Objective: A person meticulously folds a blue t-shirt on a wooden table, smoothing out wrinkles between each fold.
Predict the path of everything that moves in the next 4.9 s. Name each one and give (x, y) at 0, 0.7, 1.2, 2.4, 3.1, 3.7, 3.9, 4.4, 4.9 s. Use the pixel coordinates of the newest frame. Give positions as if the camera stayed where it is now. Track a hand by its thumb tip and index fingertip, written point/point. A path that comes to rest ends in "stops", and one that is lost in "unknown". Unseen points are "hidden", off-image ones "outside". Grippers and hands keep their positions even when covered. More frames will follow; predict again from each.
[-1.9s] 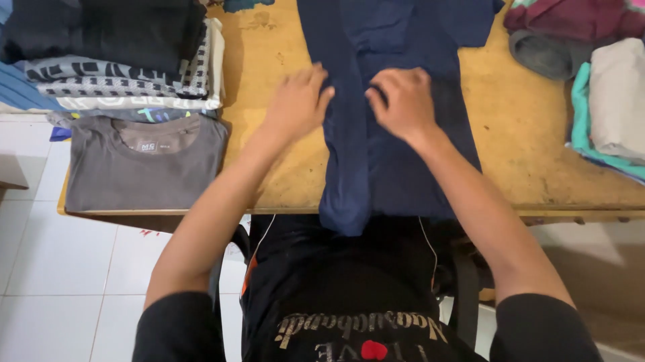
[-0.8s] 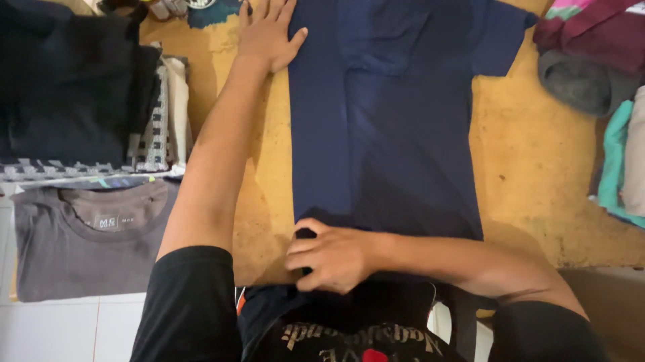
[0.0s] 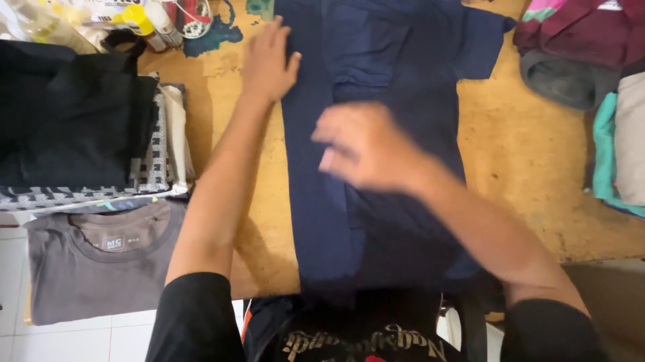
left hand: (297, 55)/(288, 28) (325, 30)/(300, 5) (332, 21)/outside (344, 135)/(324, 98) (345, 225)/(335, 180) (345, 288)/(345, 237) (344, 291)/(344, 237) (416, 206)/(416, 188) (462, 200)/(478, 178)
right hand: (321, 159)/(315, 138) (418, 24)/outside (392, 14)/outside (406, 137)/(416, 102) (411, 206)/(410, 166) (403, 267)/(396, 227) (414, 265)/(407, 224) (436, 164)/(440, 130) (486, 30)/(511, 2)

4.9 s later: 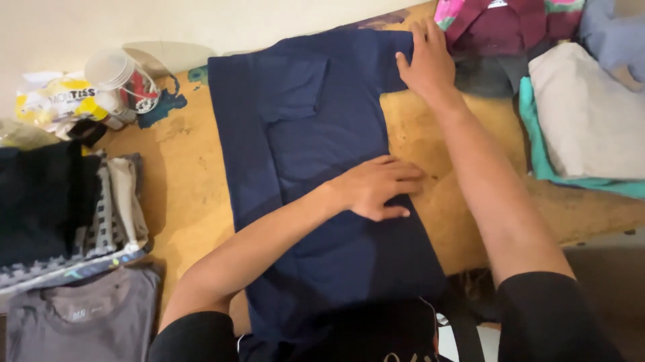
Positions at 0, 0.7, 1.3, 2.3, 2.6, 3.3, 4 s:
left hand: (407, 215)/(421, 190) (407, 218)/(429, 186) (408, 219)/(431, 187) (390, 180)/(390, 155) (265, 92)/(245, 75) (398, 180)/(385, 162) (407, 274)/(429, 277)
right hand: (399, 54)/(412, 26) (391, 47)/(417, 32) (397, 44)/(409, 40) (404, 46)/(433, 17) (409, 40)/(418, 26) (407, 35)/(422, 37) (404, 30)/(408, 27)

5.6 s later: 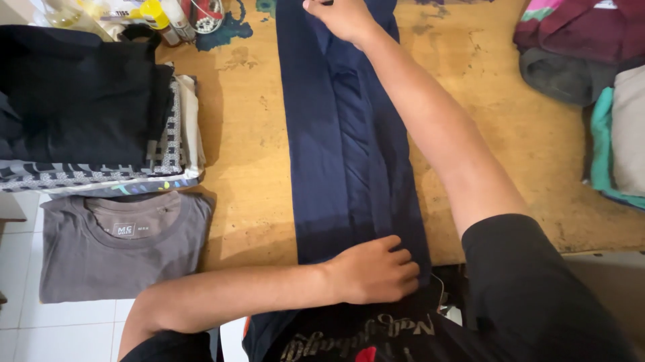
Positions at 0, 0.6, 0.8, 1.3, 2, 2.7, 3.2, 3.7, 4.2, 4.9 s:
navy blue t-shirt: (351, 129) (359, 130) (356, 130) (360, 130) (359, 125) (344, 129) (350, 113) (355, 123) (367, 127) (376, 148)
left hand: (404, 279)/(401, 283) (330, 78)/(333, 52) (320, 67)/(323, 58) (293, 48)/(292, 38) (315, 42)/(304, 37) (314, 17)/(302, 24) outside/(321, 6) (326, 43)/(314, 17) (384, 162)/(356, 170) (417, 241)/(380, 204)
right hand: (309, 4)/outside (374, 143)/(395, 146) (371, 152)/(385, 150) (385, 175)/(375, 171) (396, 278)/(391, 267) (414, 8)/outside unknown

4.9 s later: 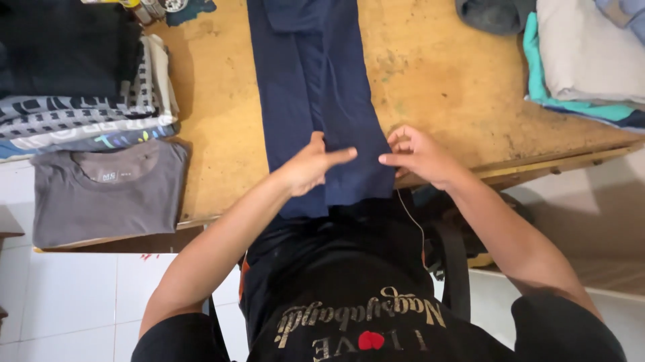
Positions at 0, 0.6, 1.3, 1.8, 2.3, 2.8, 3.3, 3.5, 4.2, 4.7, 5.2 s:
navy blue t-shirt: (316, 75) (315, 77) (324, 71) (319, 75) (320, 79) (321, 80) (315, 78) (314, 80) (315, 76) (318, 94) (317, 90)
left hand: (358, 146)/(333, 133) (348, 170)/(339, 155) (348, 144)/(349, 133) (342, 172)/(344, 144) (372, 168)/(369, 161) (356, 177)/(370, 154) (346, 207)/(346, 183) (348, 208)/(343, 181) (292, 27)/(286, 35) outside (307, 7)/outside
right hand: (380, 159)/(390, 142) (382, 168)/(386, 150) (406, 172)/(396, 164) (401, 173)/(390, 163) (387, 189)/(376, 179) (366, 219)/(360, 205) (367, 149)/(367, 142) (365, 123)/(369, 116) (378, 5)/(378, 10) outside outside

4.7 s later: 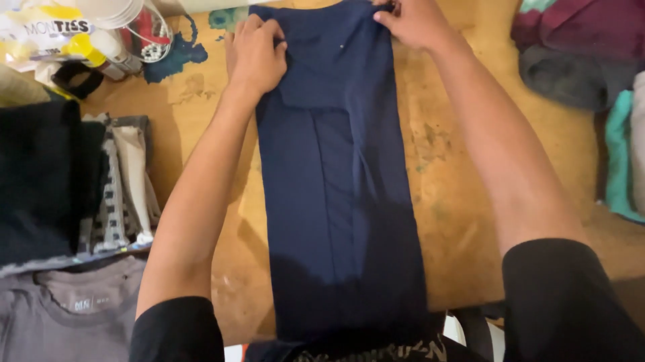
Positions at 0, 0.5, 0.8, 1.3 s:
left hand: (284, 41)/(280, 38) (325, 65)/(318, 28) (318, 81)/(304, 38) (318, 84)/(304, 40)
right hand: (378, 13)/(379, 8) (343, 34)/(355, 38) (343, 56)/(349, 60) (339, 56)/(328, 27)

